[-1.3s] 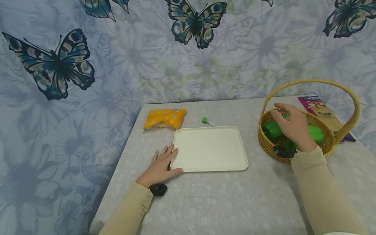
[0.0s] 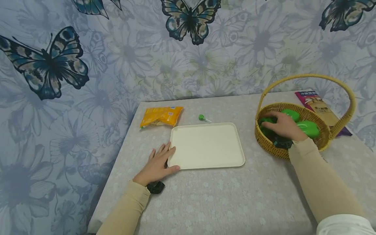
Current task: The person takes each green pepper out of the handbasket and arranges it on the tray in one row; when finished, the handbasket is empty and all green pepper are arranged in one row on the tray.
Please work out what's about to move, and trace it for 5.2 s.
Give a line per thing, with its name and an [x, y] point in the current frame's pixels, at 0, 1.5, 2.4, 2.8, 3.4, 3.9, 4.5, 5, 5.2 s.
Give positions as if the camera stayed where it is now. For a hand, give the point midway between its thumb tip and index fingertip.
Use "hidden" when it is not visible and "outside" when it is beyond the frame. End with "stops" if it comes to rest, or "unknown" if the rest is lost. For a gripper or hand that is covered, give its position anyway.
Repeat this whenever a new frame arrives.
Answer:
green bell pepper: [267, 126] [269, 122] [274, 115] [263, 120] [190, 130] [175, 127] [175, 128] stops
right hand: [258, 119] [260, 120] [266, 109] [252, 116] [181, 127] [166, 126] [168, 126] [198, 107] [233, 99]

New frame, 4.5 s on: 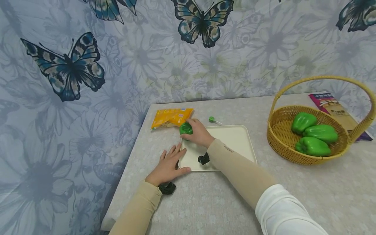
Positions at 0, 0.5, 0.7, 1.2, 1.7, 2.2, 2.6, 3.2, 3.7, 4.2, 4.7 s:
green bell pepper: [304, 122] [304, 122] [304, 122] [304, 122] [302, 124] [291, 121] [290, 121] [288, 121] [286, 121] [290, 119] [289, 118]
right hand: [179, 127] [211, 109] [246, 101] [298, 103] [292, 110] [285, 112] [282, 114] [281, 111] stops

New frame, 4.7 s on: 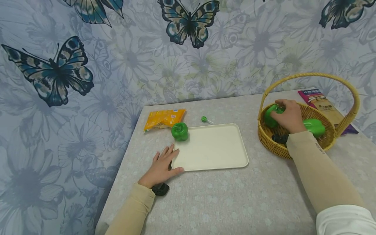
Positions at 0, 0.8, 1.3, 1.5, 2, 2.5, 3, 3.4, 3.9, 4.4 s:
green bell pepper: [273, 115] [272, 115] [274, 112] [276, 111] [280, 108] [258, 119] [212, 130] [197, 130] stops
right hand: [269, 106] [265, 110] [267, 106] [269, 104] [273, 101] [249, 112] [203, 125] [188, 126] stops

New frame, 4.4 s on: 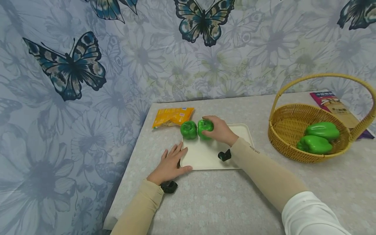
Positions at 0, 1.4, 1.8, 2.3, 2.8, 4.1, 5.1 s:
green bell pepper: [323, 131] [323, 131] [323, 131] [330, 130] [298, 129] [293, 128] [295, 118]
right hand: [197, 125] [286, 110] [284, 118] [294, 116] [285, 115] [286, 118] [289, 112]

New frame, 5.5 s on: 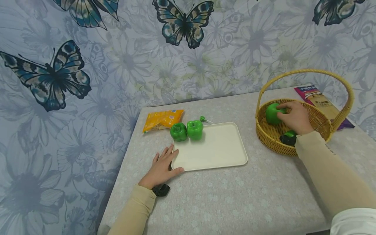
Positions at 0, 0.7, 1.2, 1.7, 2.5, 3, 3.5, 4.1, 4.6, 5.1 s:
green bell pepper: [275, 114] [272, 116] [271, 115] [273, 111] [248, 125] [218, 131] [212, 129] stops
right hand: [272, 111] [268, 111] [267, 112] [270, 107] [244, 121] [212, 127] [205, 127] [206, 126] [217, 120] [271, 104]

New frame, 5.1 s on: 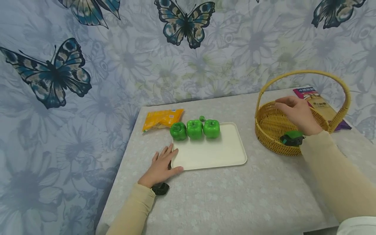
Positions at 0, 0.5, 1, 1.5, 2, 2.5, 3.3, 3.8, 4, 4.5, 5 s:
green bell pepper: [293, 137] [293, 137] [293, 137] [287, 137] [287, 134] [279, 131] [280, 127] [278, 129] [277, 130] [278, 129] [276, 124]
right hand: [270, 105] [275, 115] [273, 109] [266, 123] [278, 113] [265, 122] [272, 112] [272, 113] [270, 115] [268, 115] [271, 111]

